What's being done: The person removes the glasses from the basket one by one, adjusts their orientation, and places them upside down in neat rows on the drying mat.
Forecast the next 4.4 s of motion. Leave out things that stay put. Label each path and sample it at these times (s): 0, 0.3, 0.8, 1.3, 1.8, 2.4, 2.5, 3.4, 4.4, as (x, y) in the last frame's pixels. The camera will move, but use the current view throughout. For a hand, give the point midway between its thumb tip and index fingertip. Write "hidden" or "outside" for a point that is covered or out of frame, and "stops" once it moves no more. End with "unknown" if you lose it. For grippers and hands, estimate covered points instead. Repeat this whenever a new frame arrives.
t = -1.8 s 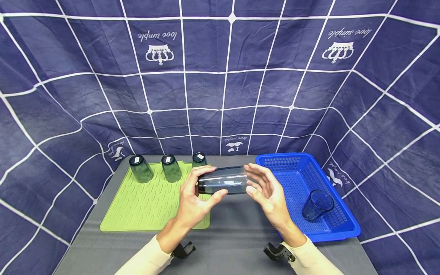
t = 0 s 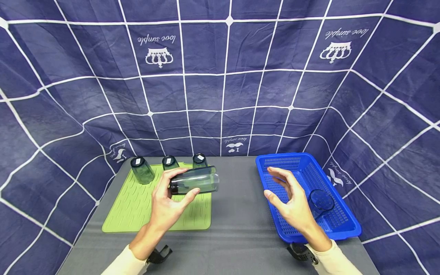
smoky blue drinking glass: (195, 181) (192, 181) (187, 182) (180, 182) (171, 182) (160, 181) (158, 180) (147, 184) (139, 187)
left hand: (188, 183) (186, 182) (181, 183) (173, 183) (161, 183) (146, 182) (145, 182) (140, 182) (133, 182)
right hand: (267, 183) (271, 183) (276, 184) (280, 184) (285, 186) (292, 186) (293, 186) (306, 185) (312, 188)

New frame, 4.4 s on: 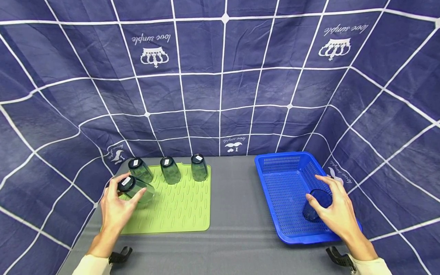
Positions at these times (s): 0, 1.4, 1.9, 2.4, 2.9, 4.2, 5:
smoky blue drinking glass: (317, 205) (316, 205) (316, 205) (315, 205) (315, 205) (312, 206) (298, 202)
right hand: (312, 188) (309, 197) (310, 198) (311, 199) (314, 200) (311, 197) (297, 190)

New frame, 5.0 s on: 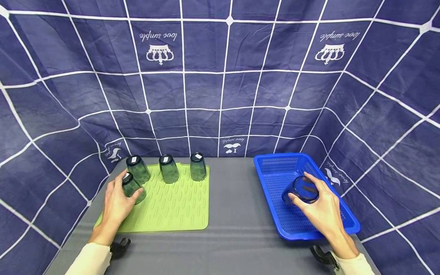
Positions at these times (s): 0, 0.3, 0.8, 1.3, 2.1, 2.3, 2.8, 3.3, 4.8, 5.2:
smoky blue drinking glass: (300, 192) (298, 190) (295, 186) (289, 185) (277, 185) (273, 185) (263, 186) (256, 187) (235, 190) (234, 190)
left hand: (126, 182) (128, 183) (127, 181) (134, 175) (158, 173) (166, 174) (178, 178) (193, 183) (222, 195) (227, 196)
right hand: (297, 186) (295, 184) (291, 182) (287, 180) (274, 180) (271, 180) (261, 182) (254, 183) (238, 186) (238, 185)

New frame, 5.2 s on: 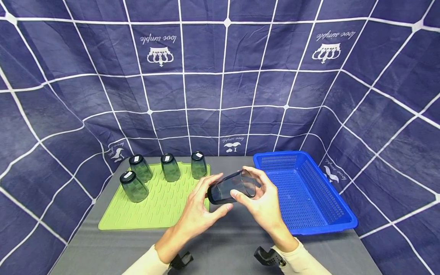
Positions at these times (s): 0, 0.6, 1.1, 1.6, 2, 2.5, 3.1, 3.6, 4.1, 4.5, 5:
smoky blue drinking glass: (232, 187) (229, 188) (229, 189) (225, 188) (223, 188) (220, 190) (209, 188) (198, 187) (189, 187) (183, 185) (173, 182)
left hand: (225, 193) (226, 193) (226, 193) (221, 192) (218, 192) (215, 193) (199, 189) (190, 188) (184, 188) (177, 185) (167, 180)
right hand: (236, 182) (235, 182) (235, 182) (235, 183) (234, 183) (231, 184) (238, 184) (240, 187) (244, 189) (249, 188) (257, 185)

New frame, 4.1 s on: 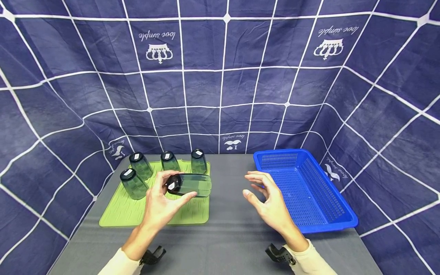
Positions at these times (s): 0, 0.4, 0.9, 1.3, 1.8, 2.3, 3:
smoky blue drinking glass: (188, 185) (182, 183) (172, 180) (167, 178) (166, 180) stops
left hand: (183, 186) (176, 183) (166, 178) (161, 175) stops
right hand: (243, 187) (248, 187) (256, 183) (264, 181) (275, 179) stops

